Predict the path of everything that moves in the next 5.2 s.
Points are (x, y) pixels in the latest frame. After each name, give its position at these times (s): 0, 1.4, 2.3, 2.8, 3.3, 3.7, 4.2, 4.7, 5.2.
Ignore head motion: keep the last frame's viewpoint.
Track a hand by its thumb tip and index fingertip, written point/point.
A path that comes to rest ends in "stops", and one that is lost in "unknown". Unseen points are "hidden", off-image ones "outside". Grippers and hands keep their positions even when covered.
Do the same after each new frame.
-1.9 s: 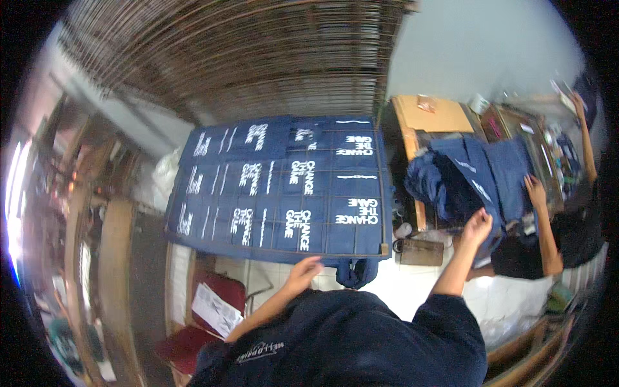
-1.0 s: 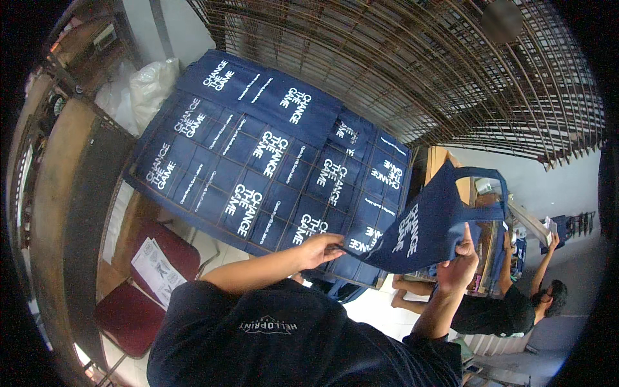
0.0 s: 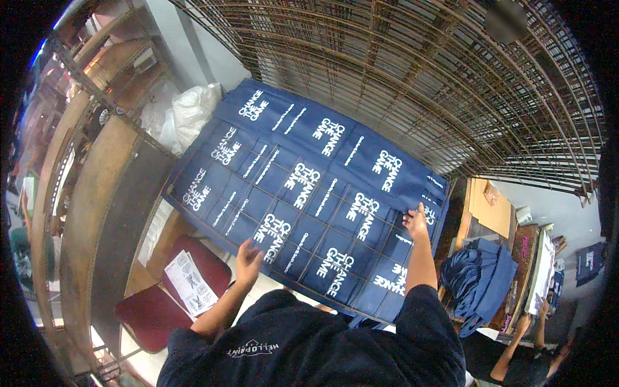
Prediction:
navy printed tote bag: hidden hidden hidden hidden (526, 302) (488, 288) (480, 289) (405, 293) (264, 187)
left hand: (263, 254)/(251, 239) (247, 283)/(242, 274) (281, 289)/(278, 279) (273, 293)/(269, 285) (262, 295)/(262, 289) (268, 303)/(264, 294) (431, 296)/(435, 247) (419, 245)/(427, 248) (221, 150)/(232, 148)
right hand: (411, 210)/(419, 202) (403, 212)/(411, 207) (406, 345)/(416, 339) (443, 337)/(441, 339) (481, 335)/(470, 320) (477, 306)/(476, 305) (492, 333)/(492, 309) (461, 293)/(462, 289) (335, 251)/(337, 234)

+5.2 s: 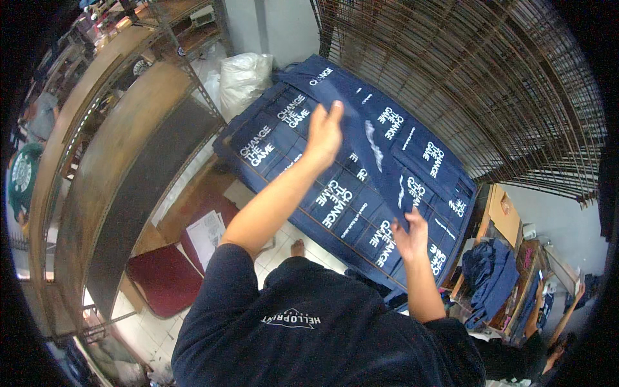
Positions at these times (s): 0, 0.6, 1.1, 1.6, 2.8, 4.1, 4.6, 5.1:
navy printed tote bag: (366, 145) (298, 90) (298, 105) stops
navy printed tote bag: hidden hidden hidden hidden hidden (507, 285) (490, 277) (452, 258)
left hand: (338, 102)/(343, 105) (257, 98)/(257, 97) (259, 119)/(248, 112) (259, 123)/(247, 113) (338, 237)/(339, 229) (298, 270)/(294, 263) (408, 273)/(404, 279) (353, 240)/(356, 258)
right hand: (408, 214)/(407, 201) (322, 145)/(339, 135) (318, 151)/(332, 143) (351, 166)/(361, 162) (435, 264)/(436, 263) (487, 322)/(481, 305) (496, 304)/(497, 300) (472, 251)/(477, 260)

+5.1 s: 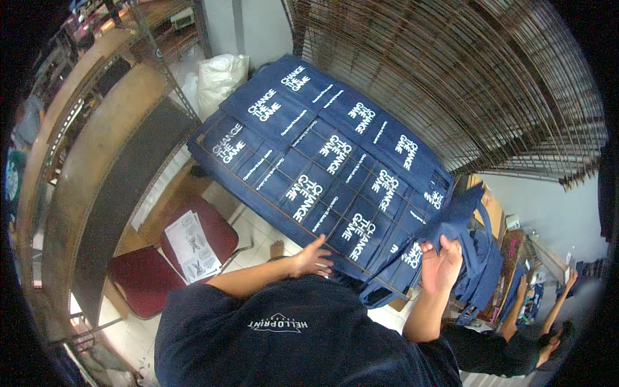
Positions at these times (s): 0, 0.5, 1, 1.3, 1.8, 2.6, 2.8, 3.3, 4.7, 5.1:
navy printed tote bag: (426, 247) (350, 116) (336, 148) stops
navy printed tote bag: hidden hidden hidden hidden hidden hidden hidden hidden (513, 293) (479, 271)
left hand: (325, 233)/(331, 252) (290, 156)/(300, 160) (291, 150)/(287, 142) (287, 152)/(285, 143) (283, 154)/(281, 143) (275, 154)/(272, 140) (275, 175)/(273, 161) (305, 222)/(307, 215) (274, 278)/(270, 266) (323, 284)/(317, 272)
right hand: (446, 238)/(452, 247) (409, 137)/(412, 129) (366, 193)/(374, 188) (361, 201)/(372, 198) (358, 204)/(373, 205) (359, 209)/(376, 211) (384, 234)/(398, 236) (414, 313)/(420, 318) (476, 323)/(467, 308) (473, 297)/(471, 295)

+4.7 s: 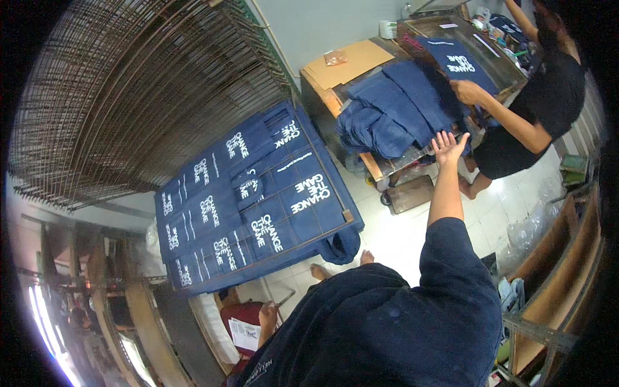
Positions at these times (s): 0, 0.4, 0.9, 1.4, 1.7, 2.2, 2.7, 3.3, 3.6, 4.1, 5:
navy printed tote bag: (458, 62) (400, 102) (284, 198) (238, 177) (249, 186) (248, 186) stops
left hand: (278, 306)/(271, 301) (293, 281)/(287, 277) (259, 237)/(278, 232) (225, 220)/(221, 216) (236, 223)/(231, 219) (234, 223)/(228, 219) (231, 224)/(225, 221) (252, 283)/(247, 278) (273, 292)/(269, 289) (295, 292)/(289, 289) (308, 283)/(301, 282)
right hand: (469, 134)/(449, 133) (428, 125)/(426, 125) (311, 173)/(309, 138) (292, 170)/(297, 160) (300, 182)/(308, 169) (301, 184)/(316, 167) (304, 182)/(318, 167) (392, 204)/(408, 196) (400, 209)/(412, 199) (410, 197)/(421, 188) (431, 176)/(439, 174)

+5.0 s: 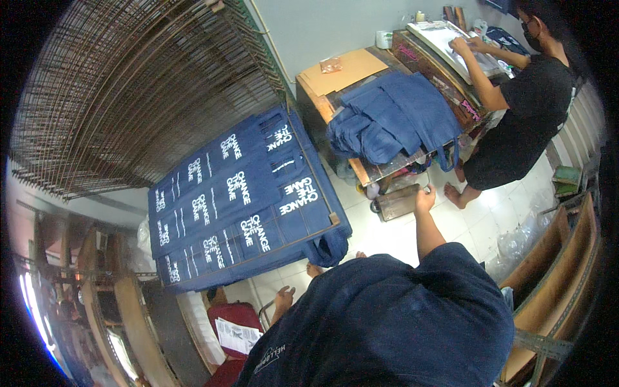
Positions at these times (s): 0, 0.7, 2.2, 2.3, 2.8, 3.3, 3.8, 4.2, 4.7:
navy printed tote bag: hidden hidden (294, 165) (270, 199) (192, 248) (146, 250) (163, 271) (178, 271) (177, 268)
left hand: (294, 289)/(287, 287) (287, 303)/(282, 303) (244, 235)/(202, 208) (231, 229)/(195, 193) (142, 226)/(145, 220) (113, 258)/(113, 256) (152, 294)/(155, 290) (177, 295)/(173, 296) (178, 293)/(173, 294)
right hand: (419, 187)/(427, 185) (439, 155)/(438, 157) (317, 153)/(314, 141) (281, 165)/(279, 151) (286, 161)/(283, 167) (180, 252)/(183, 240) (188, 279)/(189, 270) (202, 281)/(204, 274) (202, 277)/(204, 269)

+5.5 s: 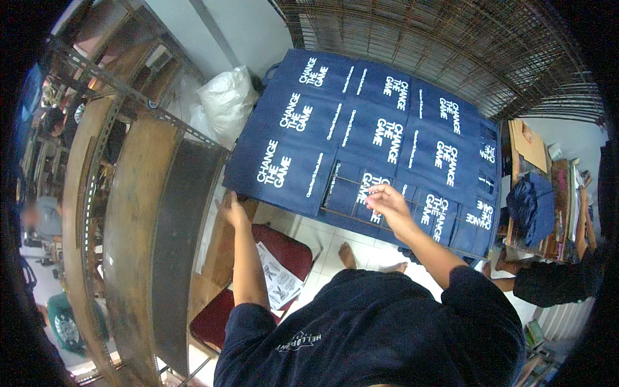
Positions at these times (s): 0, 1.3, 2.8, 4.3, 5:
navy printed tote bag: hidden hidden (540, 230) (370, 194) (367, 195)
left hand: (235, 193)/(220, 197) outside/(485, 342) (483, 233)/(485, 243) (312, 210)/(308, 201) (311, 214)/(304, 203)
right hand: (370, 202)/(369, 192) (474, 369)/(443, 331) (560, 239)/(562, 234) (406, 233)/(412, 226) (405, 235)/(410, 231)

